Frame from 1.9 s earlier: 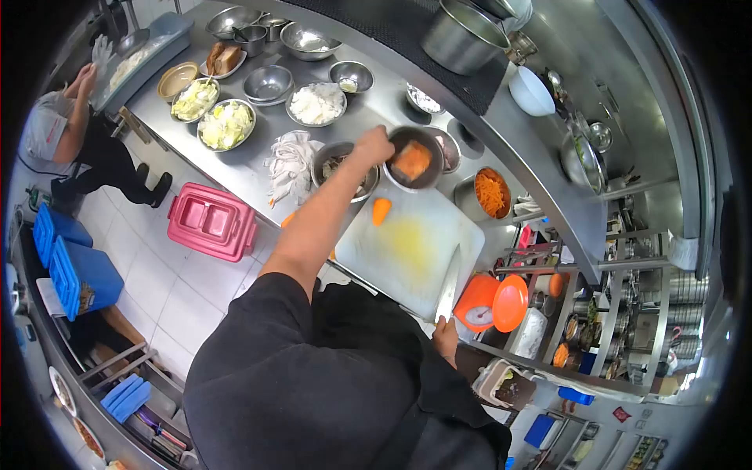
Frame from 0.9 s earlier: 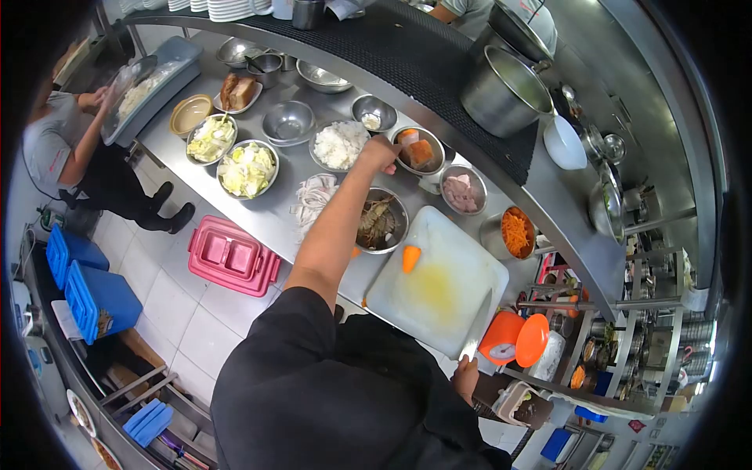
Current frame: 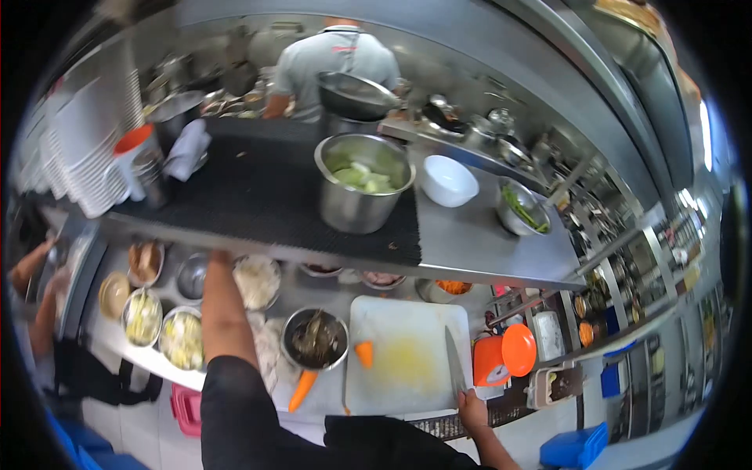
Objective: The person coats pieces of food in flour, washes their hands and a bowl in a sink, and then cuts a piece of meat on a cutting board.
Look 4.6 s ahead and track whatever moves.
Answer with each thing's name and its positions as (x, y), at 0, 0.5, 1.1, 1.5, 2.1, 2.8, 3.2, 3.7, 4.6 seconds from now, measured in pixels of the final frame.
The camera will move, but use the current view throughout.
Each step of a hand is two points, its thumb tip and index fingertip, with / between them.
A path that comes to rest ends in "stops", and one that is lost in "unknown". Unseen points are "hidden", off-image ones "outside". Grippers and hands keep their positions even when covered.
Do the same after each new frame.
flour-dusted steel mixing bowl: hidden hidden hidden (469, 242) (468, 248) (478, 270) (485, 288) (490, 304) (491, 300)
left hand: (233, 233)/(226, 228) (225, 226)/(221, 212) (424, 238)/(413, 226) (459, 244)/(450, 231) (444, 250)/(446, 247) (411, 220)/(407, 215) (463, 295)/(461, 293) (483, 320)/(480, 319) (360, 264)/(353, 260)

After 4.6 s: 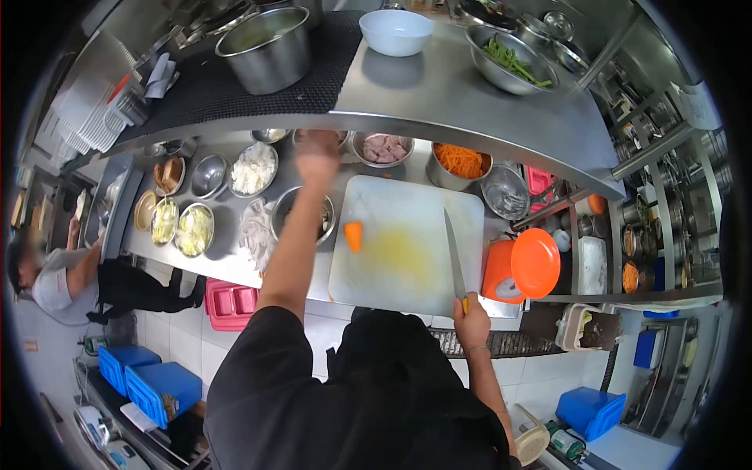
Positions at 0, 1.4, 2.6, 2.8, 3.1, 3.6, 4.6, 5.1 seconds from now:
flour-dusted steel mixing bowl: (505, 192) (504, 200) (557, 347) (592, 361) (609, 345) (619, 281) (614, 201) (605, 188)
left hand: (337, 138)/(332, 135) (224, 172)/(221, 170) (524, 321)/(519, 315) (566, 347)/(557, 341) (581, 338)/(575, 335) (601, 284)/(596, 282) (604, 212)/(594, 205) (595, 197)/(587, 192)
right hand: (456, 300)/(466, 300) (509, 204)/(507, 209) (557, 358)/(555, 365) (591, 366)/(588, 373) (611, 352)/(605, 357) (627, 318)/(622, 319) (648, 250)/(645, 252) (631, 214)/(629, 216)

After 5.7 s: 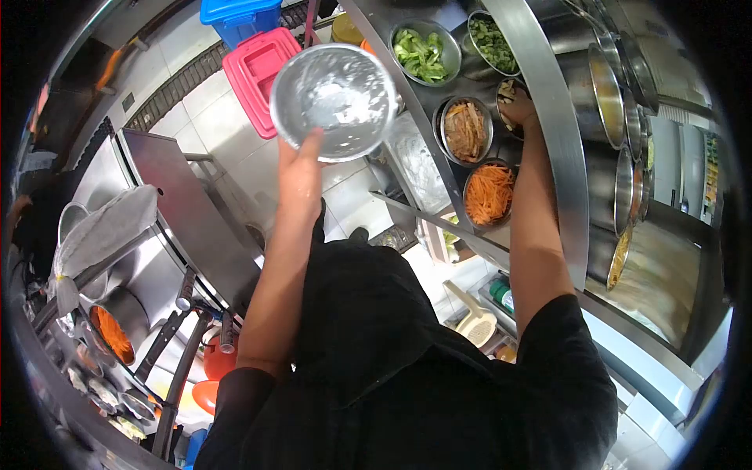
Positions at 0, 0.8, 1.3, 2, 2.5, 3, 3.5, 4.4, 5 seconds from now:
flour-dusted steel mixing bowl: (334, 102) (483, 118) (481, 116) (447, 115) (446, 117) (464, 122) (473, 113) (449, 120) (446, 199)
cut eggplant pieces: (508, 99) (508, 115) (502, 125) (444, 117) (444, 119) (463, 124) (475, 113) (448, 120) (454, 232)
left hand: (316, 128)/(305, 112) (477, 115)/(443, 85) (480, 115)/(458, 94) (419, 117)/(407, 85) (421, 121)/(406, 90) (450, 124)/(431, 92) (456, 116)/(443, 89) (425, 124)/(415, 96) (416, 191)/(414, 170)
right hand: (500, 99)/(516, 89) (509, 98)/(521, 97) (503, 102)/(504, 97) (502, 94)/(513, 88) (502, 95)/(515, 85) (528, 95)/(544, 90) (510, 126)/(529, 97) (521, 109)/(534, 100) (466, 225)/(469, 200)

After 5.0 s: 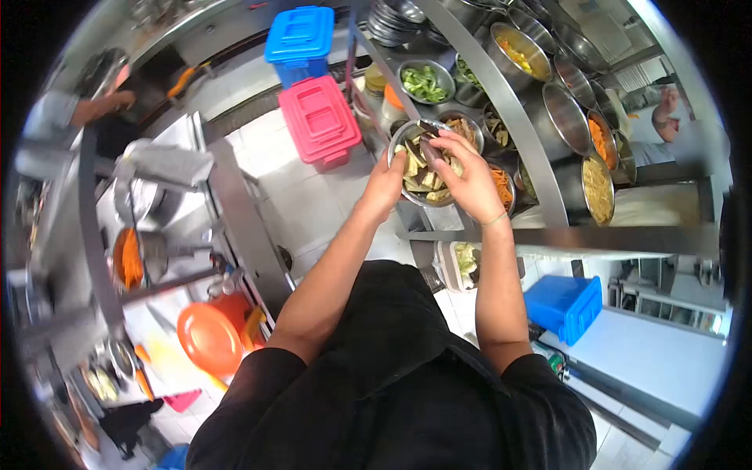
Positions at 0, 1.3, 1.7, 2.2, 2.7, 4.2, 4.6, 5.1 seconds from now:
flour-dusted steel mixing bowl: (429, 162) (204, 360) (203, 357) (200, 334) (225, 371) outside outside (350, 458)
cut eggplant pieces: (425, 164) (203, 357) (203, 357) (202, 333) (228, 369) outside outside (351, 458)
translucent plastic squeeze bottle: hidden hidden hidden hidden hidden outside outside (543, 457)
left hand: (402, 148)/(405, 144) (203, 383)/(197, 373) (203, 384)/(194, 370) (196, 364)/(193, 355) (230, 404)/(221, 389) outside outside outside/(281, 465)
right hand: (438, 166)/(435, 142) (429, 347)/(427, 340) (414, 362)/(413, 354) (470, 358)/(472, 347) unknown

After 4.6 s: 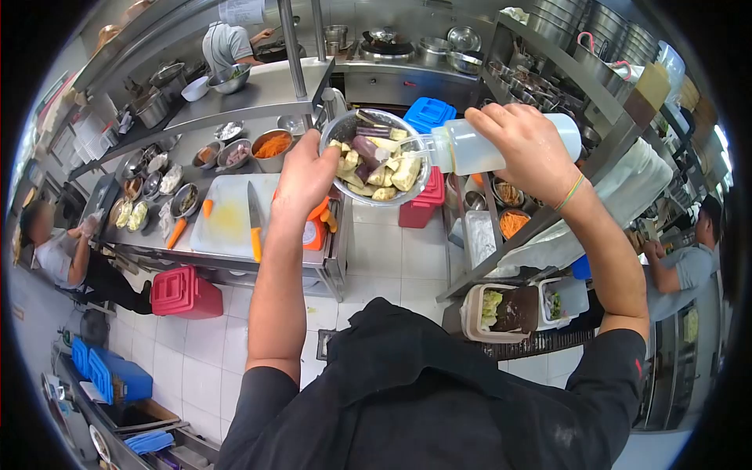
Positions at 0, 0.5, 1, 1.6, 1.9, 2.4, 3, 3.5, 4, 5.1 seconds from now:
flour-dusted steel mixing bowl: (376, 157) (402, 177) (455, 202) (455, 229) (442, 222) (422, 212) (424, 232) (444, 234) stops
cut eggplant pieces: (376, 160) (402, 179) (455, 204) (457, 229) (443, 223) (422, 213) (423, 232) (444, 234) stops
translucent plastic squeeze bottle: (499, 143) (518, 167) (555, 187) (695, 146) (662, 125) hidden hidden hidden hidden hidden
left hand: (331, 147)/(326, 149) (363, 165)/(356, 166) (416, 195)/(419, 190) (441, 248)/(442, 230) (430, 240)/(433, 231) (412, 222)/(414, 221) (413, 233)/(413, 236) (434, 234)/(433, 235) (441, 232)/(440, 233) (436, 230)/(437, 228)
right hand: (500, 155)/(475, 116) (518, 180)/(500, 142) (557, 217)/(563, 176) unknown

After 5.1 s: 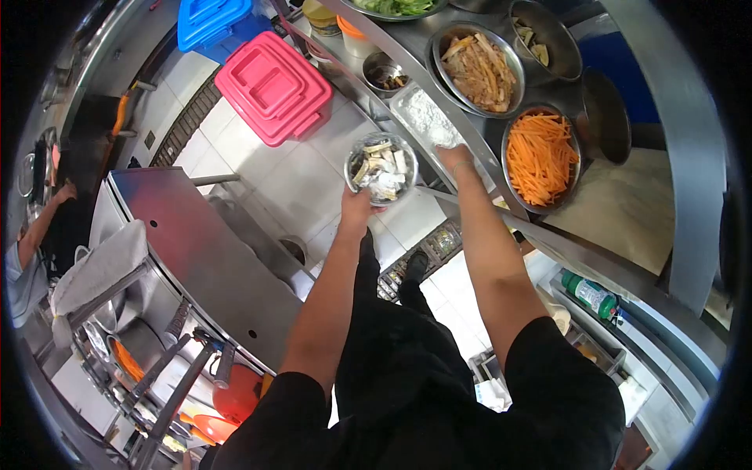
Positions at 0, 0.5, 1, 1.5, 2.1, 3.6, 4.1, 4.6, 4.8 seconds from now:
flour-dusted steel mixing bowl: (381, 168) (377, 167) (419, 256) (447, 321) (450, 358) (464, 346) (476, 354) (472, 371) (480, 380)
cut eggplant pieces: (381, 169) (378, 169) (416, 258) (447, 322) (446, 371) (463, 364) (471, 366) (472, 382) (481, 402)
left hand: (369, 189)/(366, 175) (366, 187)/(363, 172) (403, 281)/(397, 252) (436, 345)/(431, 325) (426, 381)/(420, 360) (442, 371)/(435, 348) (456, 378)/(448, 357) (456, 393)/(443, 372) (458, 403)/(443, 384)
right hand: (432, 149)/(450, 147) (425, 152)/(429, 142) (439, 257)/(435, 239) (519, 247)/(512, 244) (439, 390)/(453, 378) (475, 384)/(478, 367) (482, 372)/(482, 367) (467, 393)/(484, 390) (476, 417)/(513, 418)

